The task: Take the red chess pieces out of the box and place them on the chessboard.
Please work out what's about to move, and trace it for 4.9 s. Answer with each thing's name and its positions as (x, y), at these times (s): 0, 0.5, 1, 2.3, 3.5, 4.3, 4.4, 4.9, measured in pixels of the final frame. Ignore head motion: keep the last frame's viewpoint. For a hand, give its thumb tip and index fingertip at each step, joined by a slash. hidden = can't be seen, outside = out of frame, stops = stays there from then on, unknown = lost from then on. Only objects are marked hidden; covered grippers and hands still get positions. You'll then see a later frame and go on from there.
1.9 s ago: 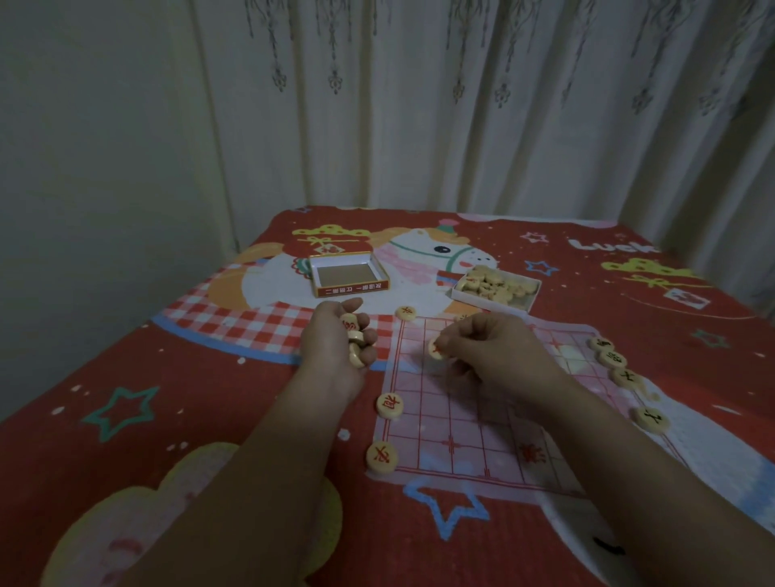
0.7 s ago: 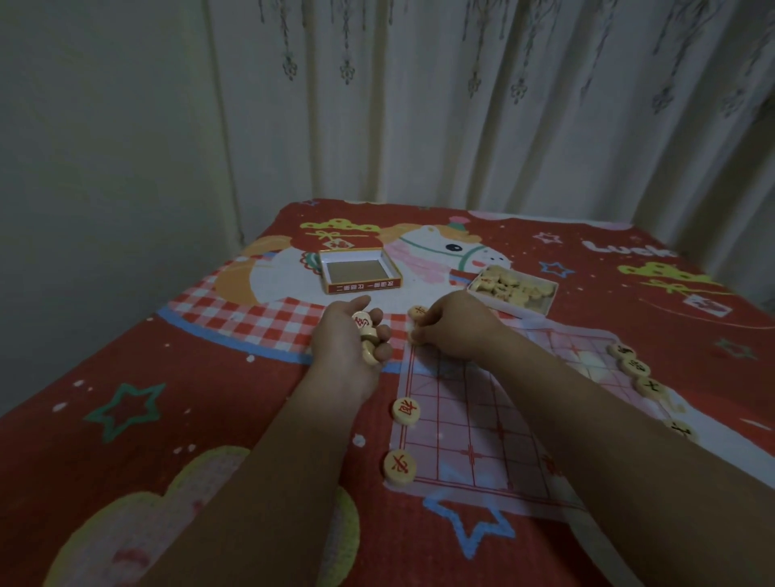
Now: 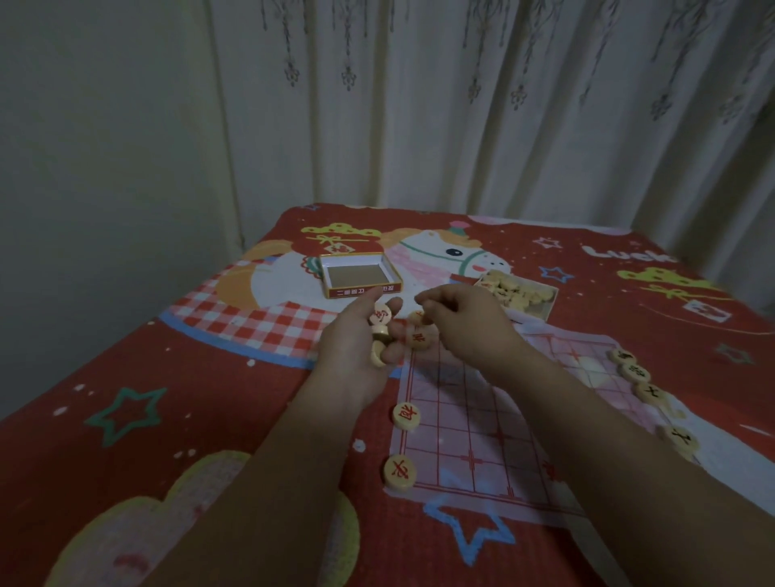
red horse chess piece: (380, 315) (440, 311) (426, 322) hidden (419, 328) stops
red cannon chess piece: (380, 332) (380, 339) (374, 338) (382, 333) (444, 305) (504, 339) (494, 338) (458, 335)
red advisor chess piece: (379, 353) (377, 359) (373, 358) (379, 356) hidden (382, 369) stops
left hand: (382, 298)/(392, 293) (386, 295)/(399, 291) (377, 301)/(384, 299) (350, 282)/(393, 291) (407, 301)/(410, 298) (404, 305)/(408, 302) (404, 303)/(409, 302) (395, 305)/(405, 302)
right hand: (433, 298)/(419, 299) (448, 302)/(451, 321) (442, 311)/(448, 322) (389, 325)/(380, 321) (453, 304)/(454, 308) (515, 337)/(515, 342) (509, 332)/(506, 340) (471, 322)/(472, 333)

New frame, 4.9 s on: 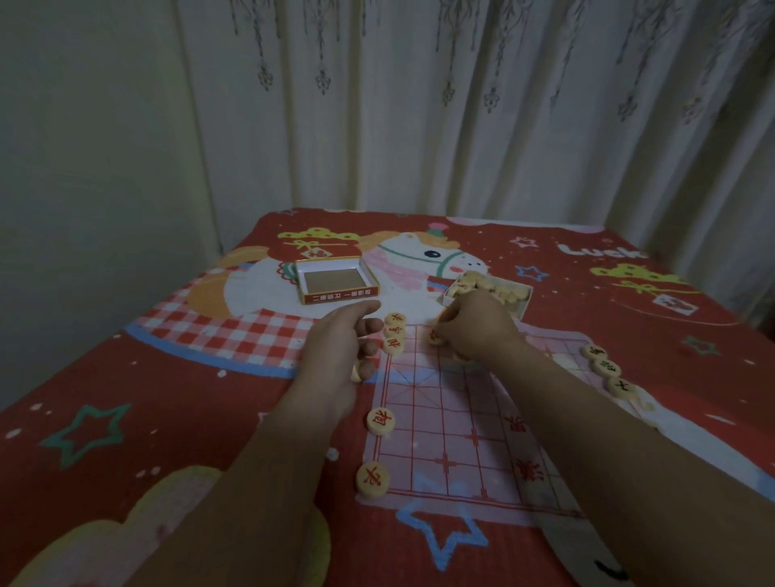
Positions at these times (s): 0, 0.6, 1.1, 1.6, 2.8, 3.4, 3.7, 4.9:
red advisor chess piece: (357, 372) (357, 362) (407, 331) (432, 330) (387, 364) stops
white cardboard chess box: (490, 294) (490, 294) (490, 294) (490, 294) (490, 294) (490, 294) (490, 291) (494, 240)
bunch of wooden chess pieces: (488, 289) (488, 289) (488, 289) (488, 289) (488, 289) (488, 289) (488, 285) (498, 234)
left hand: (369, 309)/(379, 306) (321, 283)/(377, 294) (390, 314)/(400, 299) (365, 306)/(374, 300) (360, 309)/(367, 304) (378, 275)/(384, 282) (436, 265)/(445, 271) (447, 240)/(455, 251)
right hand: (447, 324)/(448, 334) (357, 365)/(341, 348) (416, 330)/(412, 326) (440, 327)/(441, 333) (454, 324)/(453, 339) (535, 284)/(539, 292) (509, 296)/(535, 297) (506, 251)/(501, 234)

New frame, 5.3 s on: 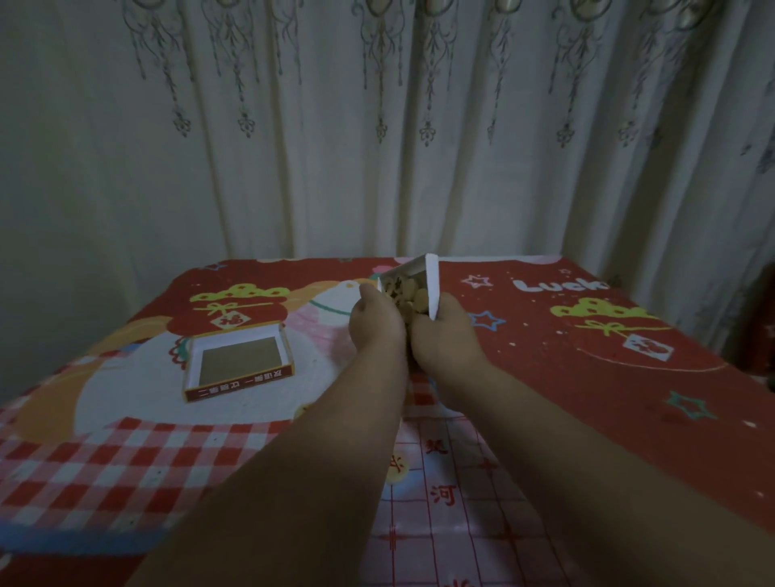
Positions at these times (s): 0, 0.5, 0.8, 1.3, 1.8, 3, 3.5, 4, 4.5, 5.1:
white cardboard chess box: (411, 294) (418, 290) (431, 296) (422, 299) (385, 277) (433, 341) (441, 343) stops
bunch of wooden chess pieces: (406, 298) (398, 311) (398, 311) (379, 313) (355, 322) (308, 315) (240, 343) (219, 360) (175, 448) (172, 465)
black chariot chess piece: hidden hidden hidden hidden hidden (411, 382) (416, 366) (422, 344) (444, 440) (451, 443)
red advisor chess piece: hidden hidden hidden hidden hidden (435, 404) (436, 377) (437, 345) (469, 459) hidden
red cannon chess piece: hidden hidden hidden hidden hidden hidden hidden hidden (215, 467) (214, 486)
left hand: (366, 284)/(394, 299) (374, 299)/(391, 299) (365, 305)/(377, 297) (341, 325)/(348, 308) (346, 315)/(354, 304) (304, 310)/(297, 309) (241, 329)/(234, 338) (225, 341)/(207, 353) (188, 409)/(178, 410) (190, 417)/(193, 412)
right hand: (411, 322)/(402, 312) (420, 309)/(410, 310) (429, 306)/(423, 301) (431, 311)/(423, 305) (403, 283)/(402, 282) (437, 332)/(458, 333) (403, 372)/(410, 364) (425, 324)/(414, 344) (446, 415)/(413, 404) (451, 424)/(443, 425)

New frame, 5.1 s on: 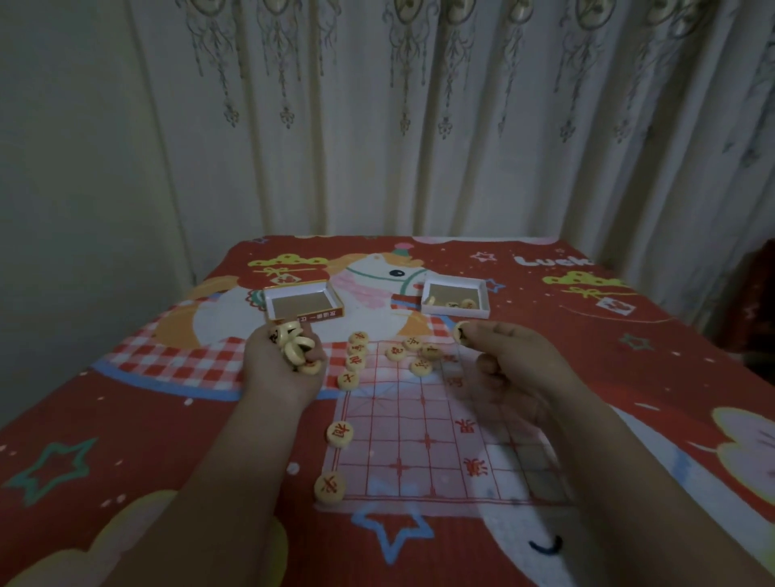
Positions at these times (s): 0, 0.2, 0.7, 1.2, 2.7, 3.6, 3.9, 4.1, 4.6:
black chariot chess piece: (463, 332) (503, 318) (535, 338) hidden (527, 344) stops
red general chess piece: (431, 351) (431, 351) (431, 351) (431, 351) hidden hidden hidden hidden (401, 407)
right hand: (462, 329)/(456, 333) (499, 321)/(502, 327) (532, 332)/(544, 341) (518, 317)/(514, 318) (350, 415)/(340, 399) (407, 361)/(388, 349) (414, 326)/(402, 335) (406, 367)/(389, 363) (396, 397)/(385, 373)

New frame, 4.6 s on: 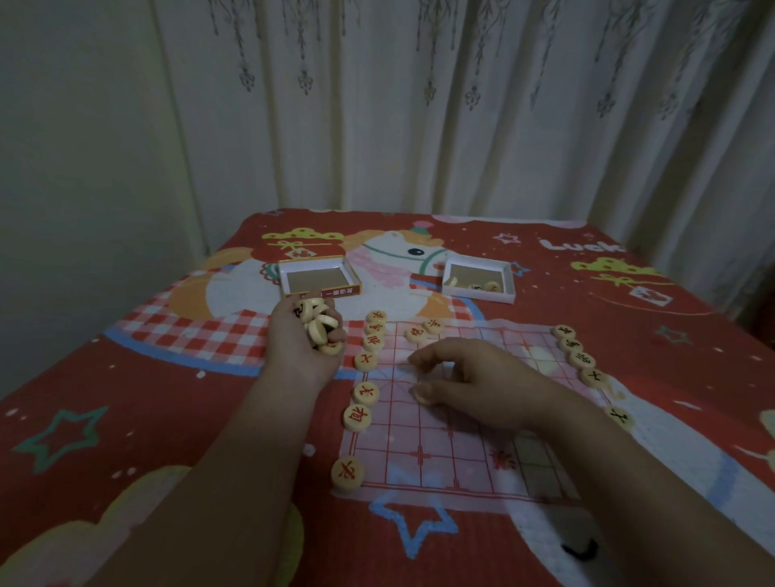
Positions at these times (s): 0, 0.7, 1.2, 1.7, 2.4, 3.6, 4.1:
red general chess piece: (423, 392) (424, 425) (422, 421) (374, 362) (368, 379) (359, 376) (359, 376)
right hand: (418, 381)/(406, 356) (491, 388)/(457, 393) (414, 425)/(404, 407) (368, 364)/(374, 354) (386, 367)/(365, 365) (391, 375)/(363, 376) (382, 399)/(356, 405)

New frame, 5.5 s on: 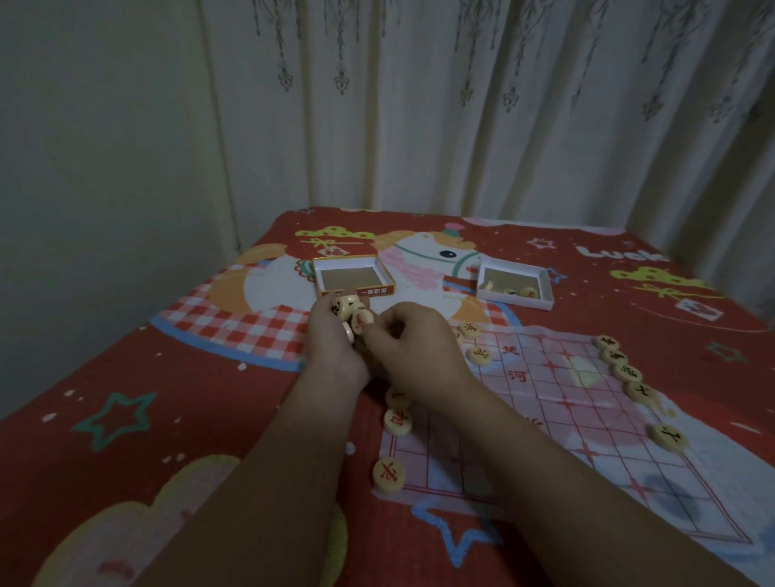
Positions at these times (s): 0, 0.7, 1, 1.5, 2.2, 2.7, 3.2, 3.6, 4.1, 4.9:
red horse chess piece: (362, 321) (452, 382) (400, 440) (394, 444) stops
red cannon chess piece: hidden (367, 345) (367, 345) (367, 345) (363, 339) (399, 332) (473, 444) (462, 455) stops
right hand: (369, 323)/(376, 340) (460, 383)/(485, 409) (414, 436)/(443, 458) (408, 440)/(435, 462) (367, 326)/(383, 344) (399, 332)/(419, 351) (467, 434)/(486, 452) (458, 440)/(478, 462) (472, 387)/(485, 410) (355, 299)/(369, 325)

